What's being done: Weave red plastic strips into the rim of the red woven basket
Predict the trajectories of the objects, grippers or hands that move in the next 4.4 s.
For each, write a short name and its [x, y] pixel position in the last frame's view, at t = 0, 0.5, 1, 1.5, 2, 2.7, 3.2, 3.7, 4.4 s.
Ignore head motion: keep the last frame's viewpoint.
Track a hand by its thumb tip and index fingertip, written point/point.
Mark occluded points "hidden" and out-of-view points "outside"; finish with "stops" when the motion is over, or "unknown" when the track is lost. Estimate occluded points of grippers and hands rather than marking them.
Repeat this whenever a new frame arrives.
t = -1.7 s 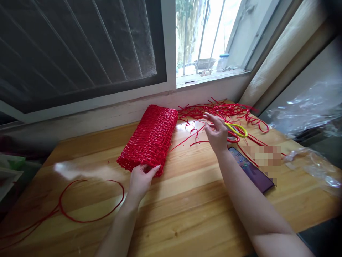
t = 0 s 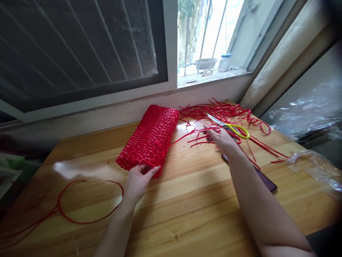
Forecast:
red plastic weaving strip: [194, 131] [211, 158] [212, 159] [202, 141] [177, 147] [220, 162] [217, 153] [216, 152] [212, 146]
right hand: [206, 125]/[206, 130] [172, 165]/[161, 159] [167, 160]/[163, 157] [173, 153]/[167, 138] [185, 139]/[183, 126] [223, 118]/[212, 118] [167, 157]/[165, 156] [164, 159]/[161, 157] [162, 159]/[163, 161]

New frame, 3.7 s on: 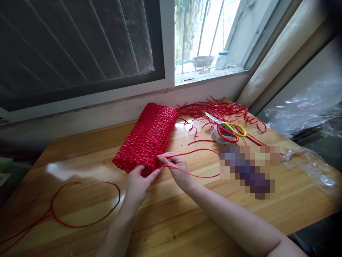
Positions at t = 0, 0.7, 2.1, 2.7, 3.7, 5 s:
red plastic weaving strip: [214, 151] [209, 145] [109, 194] [111, 186] [127, 193] [182, 217]
left hand: [161, 170]/[157, 164] [161, 172]/[158, 165] [86, 209]/[88, 199] [144, 175]/[146, 175] [126, 201]/[129, 194] [166, 178]/[176, 180]
right hand: [161, 158]/[159, 157] [159, 159]/[160, 161] [169, 162]/[165, 158] [160, 165]/[161, 160] [149, 174]/[145, 154] [175, 193]/[176, 181]

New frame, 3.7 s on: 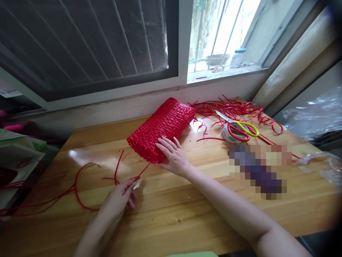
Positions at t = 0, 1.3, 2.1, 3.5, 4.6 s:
red plastic weaving strip: [137, 178] [188, 201] [216, 130] [210, 127] [211, 120]
left hand: [137, 184]/[139, 180] [174, 167]/[184, 168] [163, 155]/[159, 152] [165, 157]/[164, 152] [172, 164]/[167, 156]
right hand: [158, 163]/[156, 144] [181, 181]/[184, 169] [205, 130]/[198, 134] [200, 131]/[196, 139] [204, 121]/[199, 130]

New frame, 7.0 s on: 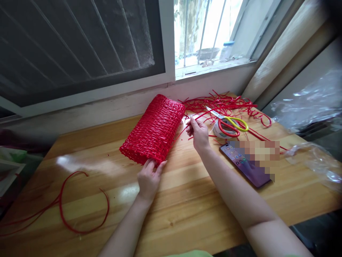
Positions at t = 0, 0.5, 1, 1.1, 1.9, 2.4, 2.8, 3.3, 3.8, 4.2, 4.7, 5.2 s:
red plastic weaving strip: [198, 118] [195, 120] [192, 121] [191, 121] [191, 122] [190, 122] [177, 138] [180, 158] [175, 162] [181, 153] [144, 184] [167, 198]
left hand: [164, 163]/[160, 165] [162, 162]/[156, 157] [165, 160]/[155, 155] [164, 159]/[155, 157] [160, 161]/[158, 155] [164, 160]/[160, 160] [164, 160]/[162, 159] [165, 158]/[163, 153] [167, 158]/[163, 151] [165, 158]/[163, 154] [166, 158]/[164, 157] [162, 155]/[162, 153]
right hand: [191, 117]/[188, 125] [189, 119]/[186, 127] [186, 122]/[182, 129] [186, 122]/[183, 129] [185, 122]/[182, 129] [184, 122]/[181, 129] [177, 128]/[175, 134] [166, 143]/[169, 143] [164, 145]/[167, 145] [178, 139]/[186, 143] [166, 198]/[170, 195] [178, 223]/[180, 219]

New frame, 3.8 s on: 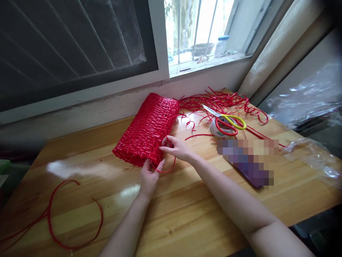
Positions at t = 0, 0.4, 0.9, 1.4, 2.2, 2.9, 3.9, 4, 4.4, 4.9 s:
red plastic weaving strip: [172, 166] [177, 157] [137, 195] [164, 209] [170, 214] [169, 204] [200, 130] [200, 130] [184, 119] [193, 131]
left hand: [163, 162]/[159, 154] [161, 162]/[159, 157] [162, 162]/[160, 160] [157, 159]/[158, 157] [155, 159]/[156, 159] [153, 159]/[153, 160] [153, 158]/[155, 158] [152, 157]/[154, 159] [151, 157]/[152, 160] [152, 160]/[154, 158]
right hand: [160, 149]/[163, 147] [174, 142]/[182, 146] [162, 212]/[167, 204] [176, 239]/[178, 233] [173, 190]/[149, 174] [150, 181]/[150, 181] [157, 145]/[162, 146] [157, 145]/[162, 146] [176, 125]/[176, 131] [209, 109]/[221, 113]

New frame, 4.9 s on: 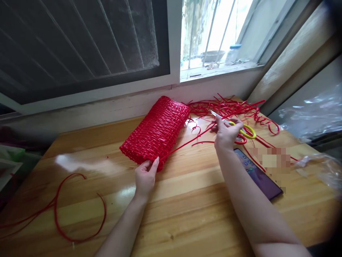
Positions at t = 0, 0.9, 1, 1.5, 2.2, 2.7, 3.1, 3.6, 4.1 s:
red plastic weaving strip: [200, 136] [210, 164] [213, 173] [206, 177] [179, 217] [193, 199] [201, 160] [201, 154] [194, 157]
left hand: [159, 161]/[160, 159] [157, 160]/[159, 159] [156, 159]/[158, 158] [156, 158]/[152, 152] [157, 159]/[156, 157] [157, 159]/[157, 156] [157, 158]/[155, 154] [158, 159]/[156, 155] [156, 157]/[151, 155]

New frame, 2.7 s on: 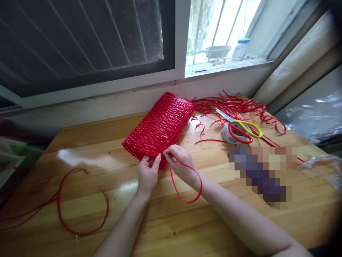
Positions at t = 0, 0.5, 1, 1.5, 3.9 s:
red plastic weaving strip: [197, 198] [206, 158] [205, 152] [199, 155] [179, 221]
right hand: [167, 153]/[166, 157] [172, 143]/[175, 146] [170, 145]/[172, 148] [163, 151]/[163, 152] [158, 187]/[153, 178]

